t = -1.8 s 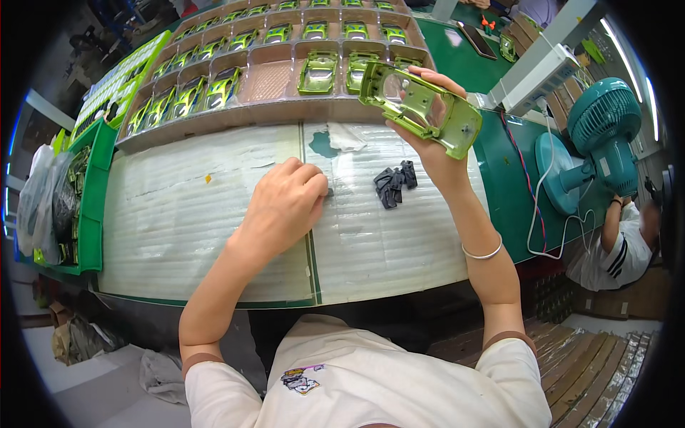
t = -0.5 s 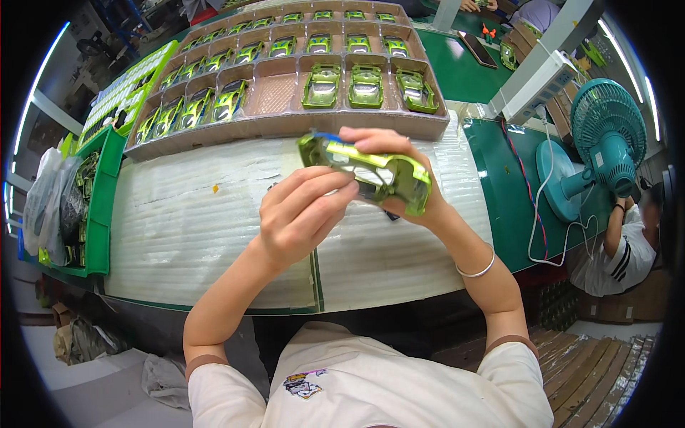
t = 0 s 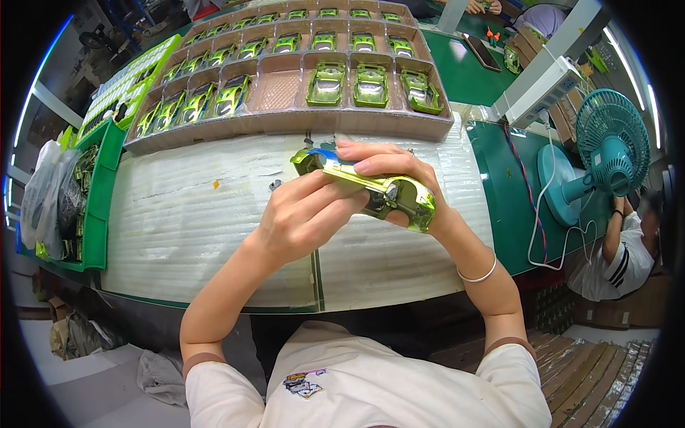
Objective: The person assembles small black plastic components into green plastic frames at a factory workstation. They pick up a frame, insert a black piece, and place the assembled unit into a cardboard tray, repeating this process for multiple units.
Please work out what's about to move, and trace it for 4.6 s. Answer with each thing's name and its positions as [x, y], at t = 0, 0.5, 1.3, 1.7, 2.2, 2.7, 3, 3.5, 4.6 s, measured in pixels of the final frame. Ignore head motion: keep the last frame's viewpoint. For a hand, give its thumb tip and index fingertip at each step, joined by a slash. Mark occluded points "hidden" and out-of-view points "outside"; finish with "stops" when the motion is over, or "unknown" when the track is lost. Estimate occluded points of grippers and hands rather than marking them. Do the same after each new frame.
green toy car body shell: [366, 186] [372, 174] [362, 172] [415, 116] [406, 120] [416, 118] [415, 118] [376, 158] [382, 146]
small black plastic piece: [375, 200] [378, 197] [343, 157] [378, 219] [380, 226] stops
small black plastic piece: hidden hidden hidden hidden hidden hidden [393, 192] [368, 172] [369, 181]
left hand: [344, 208]/[356, 196] [358, 207]/[366, 196] [335, 172]/[336, 150] [370, 225]/[379, 213] [330, 208]/[334, 191] [396, 199]/[389, 181] [385, 193]/[383, 181] [341, 177]/[354, 167] [356, 194]/[363, 181]
right hand: [360, 206]/[357, 166] [357, 199]/[365, 147] [343, 208]/[358, 146] [397, 133]/[412, 99] [387, 146]/[412, 91] [393, 150]/[420, 87] [391, 148]/[420, 87] [364, 182]/[377, 135] [368, 169]/[382, 117]

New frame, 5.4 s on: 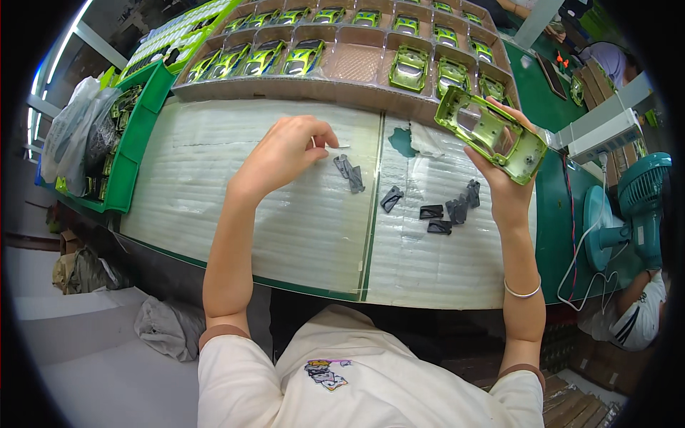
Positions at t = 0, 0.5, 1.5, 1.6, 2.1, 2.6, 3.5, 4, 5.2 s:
green toy car body shell: [490, 134] [485, 135] hidden hidden [479, 136] [450, 165] [431, 185] [433, 186] [437, 198]
small black plastic piece: [342, 166] [337, 168] [356, 158] [356, 158] [354, 158] [441, 186] [436, 206] [439, 213] [437, 219]
left hand: [325, 153]/[331, 143] [331, 172]/[328, 157] [338, 137]/[341, 129] [327, 135]/[330, 128] [351, 159]/[349, 148] [418, 182]/[433, 174] [418, 211]/[428, 203] [409, 212]/[432, 212] [419, 225]/[433, 224]

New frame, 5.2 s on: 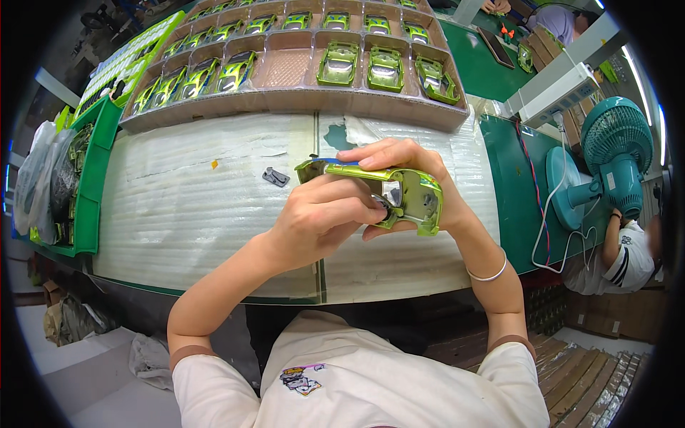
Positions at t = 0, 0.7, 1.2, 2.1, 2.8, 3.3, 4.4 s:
green toy car body shell: [372, 188] [373, 185] [369, 193] [373, 189] [375, 186] [381, 205] [408, 209]
small black plastic piece: [383, 209] [385, 209] [387, 217] [397, 214] hidden hidden hidden
left hand: [363, 218]/[375, 215] [357, 221]/[371, 209] [356, 227]/[373, 216] [359, 228]/[380, 218] [363, 216]/[353, 132] [355, 190]/[355, 149] [384, 249]/[380, 185]
right hand: [366, 233]/[364, 167] [366, 230]/[362, 161] [365, 232]/[357, 175] [367, 239]/[364, 162] [412, 156]/[380, 101] [372, 192]/[375, 171] [393, 198]/[398, 178]

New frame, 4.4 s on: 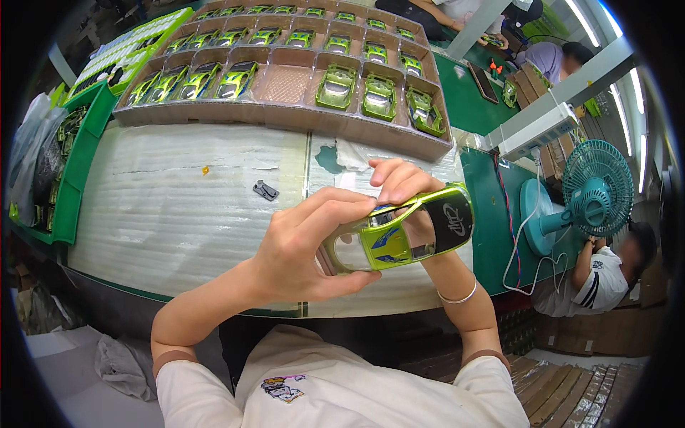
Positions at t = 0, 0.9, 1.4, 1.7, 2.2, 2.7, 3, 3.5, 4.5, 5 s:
green toy car body shell: [398, 230] [362, 175] [327, 117] [297, 68] [282, 78] stops
green toy car body shell: [236, 80] [236, 80] [236, 80] [236, 80] [236, 80] [236, 80] [236, 73] [248, 16] [385, 166] [370, 196]
small black plastic piece: [265, 190] [265, 190] [265, 190] [265, 190] [265, 190] [265, 190] [265, 190] [265, 190] [272, 187] [345, 203]
left hand: [370, 266]/[374, 207] [348, 221]/[330, 158] [288, 105]/[302, 111] [262, 58]/[283, 71] [253, 67]/[253, 83] [271, 71]/[246, 46] [245, 94]/[225, 77] [249, 59]/[230, 44] [271, 188]/[271, 180] [331, 193]/[331, 199]
right hand: [383, 220]/[389, 202] [387, 193]/[371, 167] [381, 166]/[373, 146] [384, 163]/[376, 150] [388, 162]/[378, 153] [382, 165]/[373, 158] [375, 170]/[366, 164] [372, 170]/[366, 147] [367, 202]/[390, 120] [346, 219]/[374, 180]

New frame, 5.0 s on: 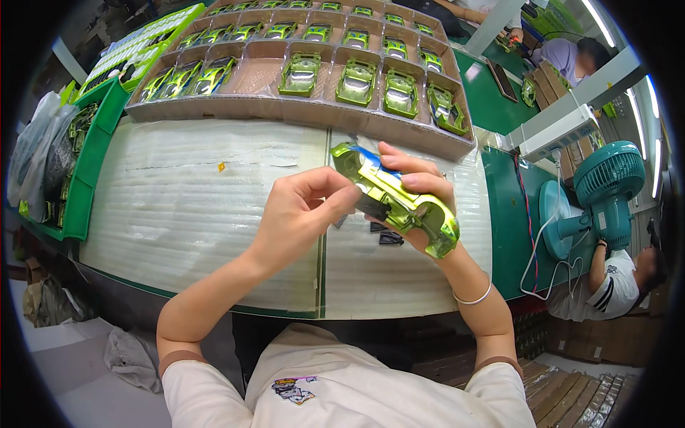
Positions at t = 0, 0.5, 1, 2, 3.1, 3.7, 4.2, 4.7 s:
green toy car body shell: [396, 199] [383, 211] [377, 213] [387, 213] [389, 218] [384, 222] [385, 229] [408, 233]
small black plastic piece: [370, 205] [377, 225] [382, 231] [391, 232] [389, 240] [390, 247] hidden hidden
left hand: [354, 193]/[353, 199] [361, 210]/[354, 213] [369, 226]/[357, 208] [355, 237]/[378, 224] [359, 245]/[374, 235] [365, 252]/[384, 241] [352, 217]/[372, 184] [379, 269]/[382, 206]
right hand: [369, 220]/[399, 181] [356, 230]/[379, 191] [354, 234]/[371, 197] [360, 239]/[385, 190] [357, 257]/[389, 192] [361, 266]/[379, 195] [370, 228]/[363, 183] [374, 222]/[398, 204]

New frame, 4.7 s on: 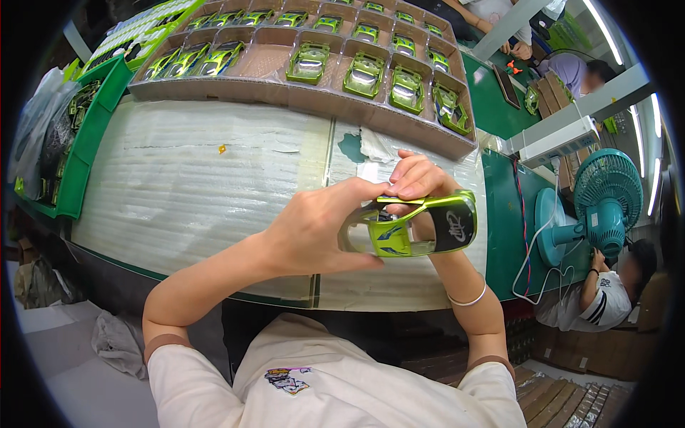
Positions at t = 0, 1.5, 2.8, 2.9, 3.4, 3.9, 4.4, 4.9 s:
green toy car body shell: [409, 226] [396, 187] [415, 174] [410, 176] [374, 190] [364, 193] stops
small black plastic piece: hidden hidden [369, 188] [371, 189] [361, 168] [363, 174] stops
left hand: [377, 260]/[385, 197] [369, 219]/[372, 183] [352, 190]/[351, 184] [352, 189]/[351, 183] [341, 183]/[344, 171] [348, 184]/[355, 173] [347, 180]/[347, 172] [349, 181]/[348, 175]
right hand: [376, 213]/[400, 196] [402, 175]/[391, 144] [390, 212]/[432, 142] [387, 218]/[427, 145] [357, 220]/[375, 156] [346, 218]/[364, 166] [343, 219]/[366, 168] [339, 223]/[363, 170]

